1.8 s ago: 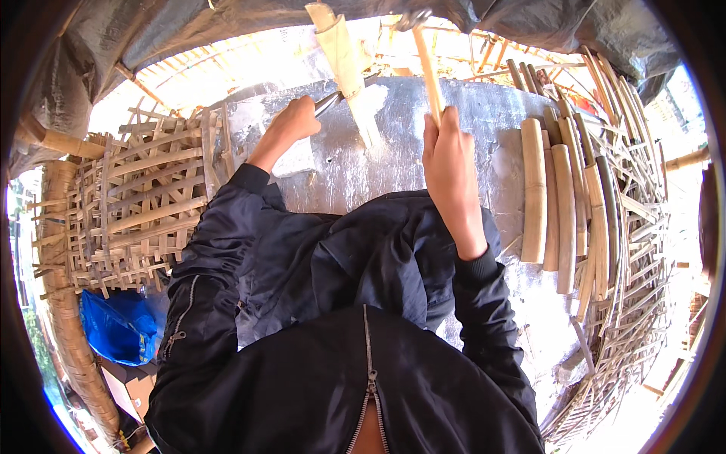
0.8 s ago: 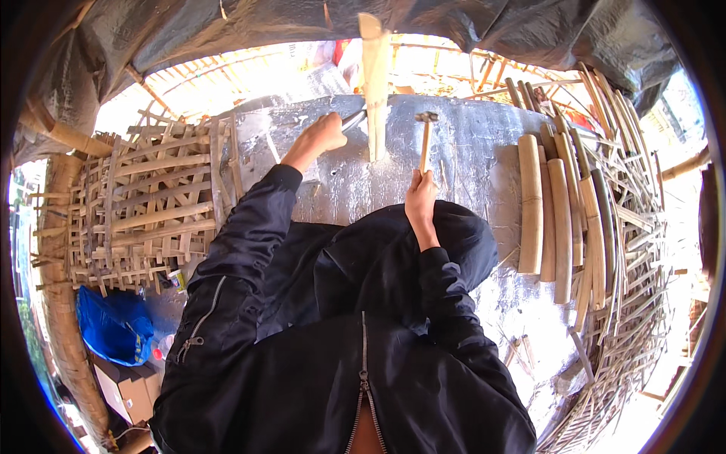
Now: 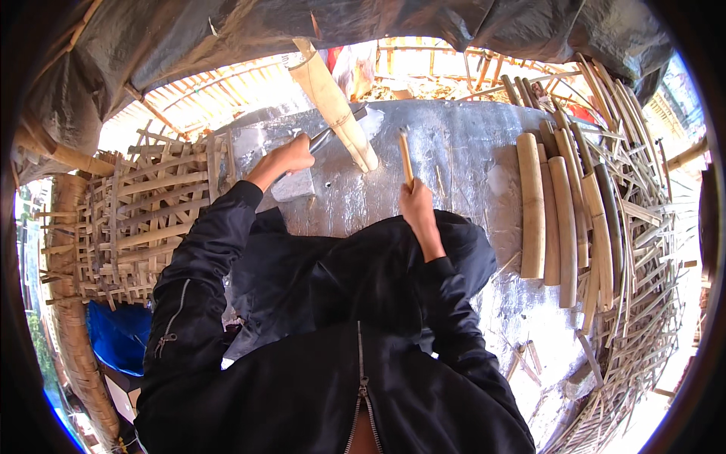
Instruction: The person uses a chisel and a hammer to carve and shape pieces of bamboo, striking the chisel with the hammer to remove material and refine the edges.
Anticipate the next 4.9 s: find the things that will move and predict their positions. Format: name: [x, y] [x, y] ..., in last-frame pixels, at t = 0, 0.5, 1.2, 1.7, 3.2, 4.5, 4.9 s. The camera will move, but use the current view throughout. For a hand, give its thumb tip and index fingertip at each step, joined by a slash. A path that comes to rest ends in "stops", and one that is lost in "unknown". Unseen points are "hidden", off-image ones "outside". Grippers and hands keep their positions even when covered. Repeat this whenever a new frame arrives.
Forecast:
wooden-handled hammer: [406, 159] [388, 158] [403, 112] [429, 95] [428, 127] [429, 104] [441, 100]
metal chisel blade: [322, 137] [335, 141] [333, 148] [349, 147] [343, 144] [343, 149] [350, 151]
split bamboo piece with node: [331, 100] [348, 99] [345, 104] [375, 101] [359, 94] [357, 95] [375, 91]
left hand: [304, 157]/[303, 152] [314, 161]/[313, 152] [313, 165]/[313, 154] [324, 166]/[324, 157] [322, 160]/[321, 150] [324, 163]/[322, 155] [331, 164]/[330, 156]
right hand: [407, 182]/[412, 187] [399, 183]/[410, 189] [406, 162]/[418, 174] [419, 154]/[430, 162] [419, 164]/[428, 173] [417, 152]/[428, 161] [423, 149]/[434, 157]

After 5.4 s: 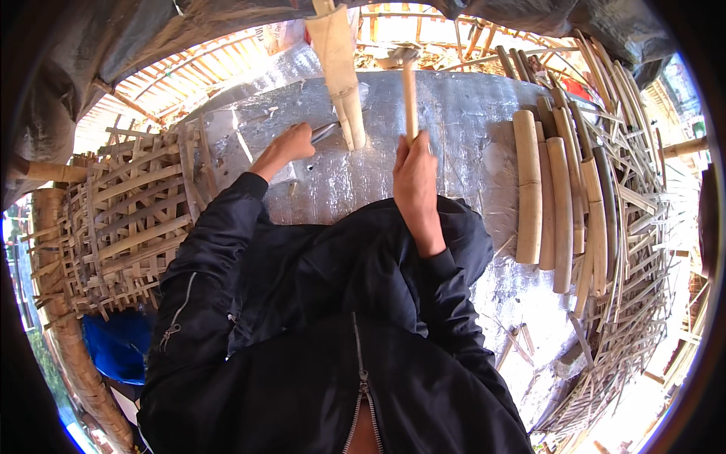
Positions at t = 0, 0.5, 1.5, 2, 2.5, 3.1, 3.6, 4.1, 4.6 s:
wooden-handled hammer: [410, 98] [387, 138] [413, 89] [408, 92] [399, 113] [394, 160] [388, 159] [359, 170] [351, 176]
metal chisel blade: [326, 132] [334, 135] [327, 144] [325, 148] [335, 147] [331, 160] [306, 191] [305, 195] [299, 195]
split bamboo piece with node: [337, 68] [350, 64] [343, 68] [327, 70] [363, 63] [332, 77] [282, 101] [268, 110] [289, 105]
left hand: [306, 146]/[304, 137] [311, 150]/[309, 142] [312, 159]/[310, 150] [309, 162]/[306, 154] [316, 160]/[314, 153] [317, 174]/[316, 170] [296, 208]/[293, 205] [297, 214]/[294, 209] [287, 210]/[284, 204]
right hand: [399, 146]/[409, 152] [389, 163]/[399, 166] [401, 146]/[412, 148] [400, 138]/[409, 144] [392, 153]/[402, 152] [393, 183]/[400, 187] [388, 179]/[394, 183] [369, 183]/[377, 188] [362, 195]/[370, 201]

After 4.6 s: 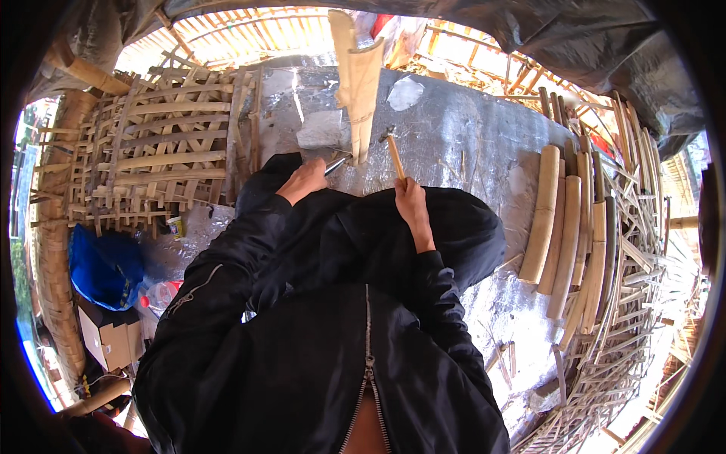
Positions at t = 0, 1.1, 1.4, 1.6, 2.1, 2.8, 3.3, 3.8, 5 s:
wooden-handled hammer: [395, 157] [379, 168] [388, 154] [381, 175] [390, 174] [394, 175] stops
metal chisel blade: [335, 166] [333, 163] [336, 165] [336, 166] [335, 170] [273, 187] [339, 205] [309, 172] [236, 163]
split bamboo piece with node: [352, 82] [329, 96] [352, 85] [335, 85] [315, 105] [315, 104] [317, 106] [389, 102] [334, 73]
split bamboo slat: hidden hidden hidden [322, 182] [326, 249] [326, 249] [322, 252] [322, 217] [276, 113]
left hand: [320, 177]/[318, 171] [318, 173]/[318, 168] [320, 175]/[319, 170] [320, 177]/[320, 168] [316, 178]/[318, 173] [294, 204]/[282, 209] [334, 231]/[326, 220] [326, 201]/[320, 195] [261, 160]/[253, 166]
right hand: [397, 178]/[402, 187] [380, 194]/[389, 194] [384, 188]/[391, 191] [383, 194]/[389, 200] [395, 199]/[401, 195] [369, 128]/[366, 117] [377, 123]/[376, 105] [437, 149]/[446, 131] [357, 157]/[364, 143]

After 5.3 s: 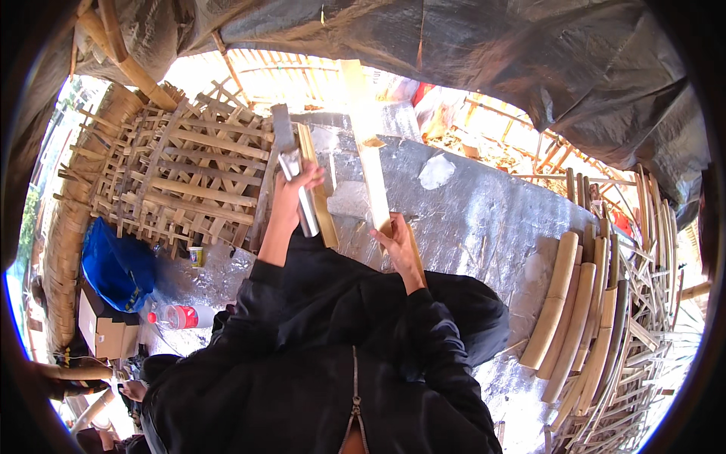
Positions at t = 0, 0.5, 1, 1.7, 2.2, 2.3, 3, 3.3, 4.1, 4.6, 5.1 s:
wooden-handled hammer: [415, 252] [415, 252] [426, 241] [446, 221] [431, 178] [418, 180] [414, 190] [443, 181] [417, 163] [489, 165] [472, 142]
metal chisel blade: [292, 162] [326, 118] [333, 145] [357, 153] [398, 156] [400, 162] [404, 181] [401, 177] [375, 146] [382, 133] [400, 121]
split bamboo piece with node: [369, 148] [366, 147] [374, 171] [380, 189] [404, 204] [404, 205] [400, 217] [424, 207] [392, 197] [397, 198] [406, 192]
left hand: [312, 170]/[310, 166] [365, 131]/[347, 139] [370, 164]/[356, 160] [374, 189]/[381, 172] [400, 207]/[415, 184] [399, 212]/[414, 182] [400, 225]/[416, 213] [393, 194]/[388, 191] [346, 157]/[341, 140] [358, 153]/[349, 127] [374, 146]/[369, 131]
right hand: [372, 231]/[382, 221] [371, 225]/[387, 212] [394, 240]/[412, 221] [440, 234]/[436, 244] [448, 211]/[453, 226] [434, 211]/[437, 224] [438, 213]/[450, 227] [462, 208]/[476, 219] [427, 195]/[440, 194] [478, 200]/[484, 198] [434, 165]/[468, 166]

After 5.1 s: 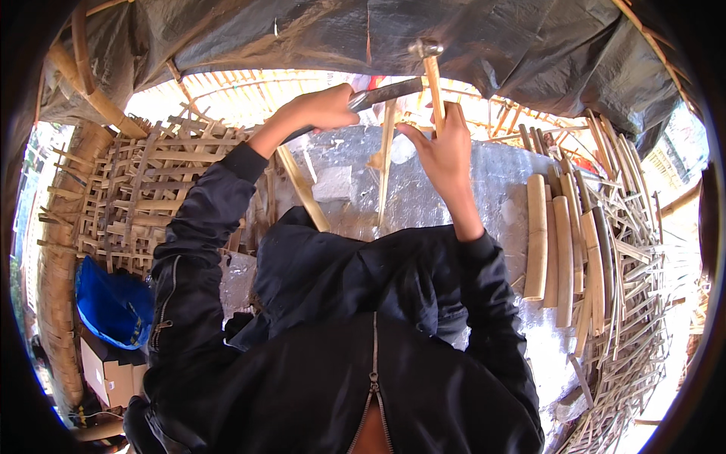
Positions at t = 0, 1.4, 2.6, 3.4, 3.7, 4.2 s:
wooden-handled hammer: [436, 91] [432, 206] [451, 130] [561, 42] [466, 67] [489, 69]
metal chisel blade: [372, 96] [354, 94] [361, 88] [374, 99] stops
left hand: [355, 119]/[346, 110] [329, 117]/[321, 99] [323, 108]/[321, 94] [338, 119]/[338, 103] stops
right hand: [408, 120]/[435, 116] [426, 214]/[429, 214] [478, 164]/[489, 172] [533, 64]/[528, 68] [491, 129]/[503, 143] [499, 128]/[513, 141]

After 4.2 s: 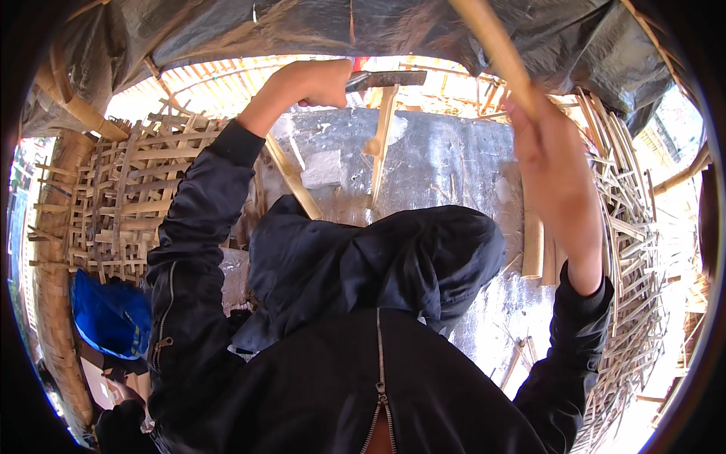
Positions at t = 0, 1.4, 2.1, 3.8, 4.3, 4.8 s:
wooden-handled hammer: [497, 48] [462, 106] [455, 101] [458, 122] [472, 87] [444, 127]
metal chisel blade: [370, 79] [383, 85] [384, 93] [366, 89] [369, 95] [362, 98]
left hand: [331, 101]/[330, 88] [347, 108]/[347, 92] [348, 103]/[351, 87] [324, 103]/[322, 92] [333, 109]/[332, 94] [331, 111]/[326, 98]
right hand: [508, 109]/[522, 122] [481, 157]/[493, 160] [478, 144]/[491, 148] [474, 146]/[489, 154] [468, 141]/[475, 148] [467, 172]/[480, 174]

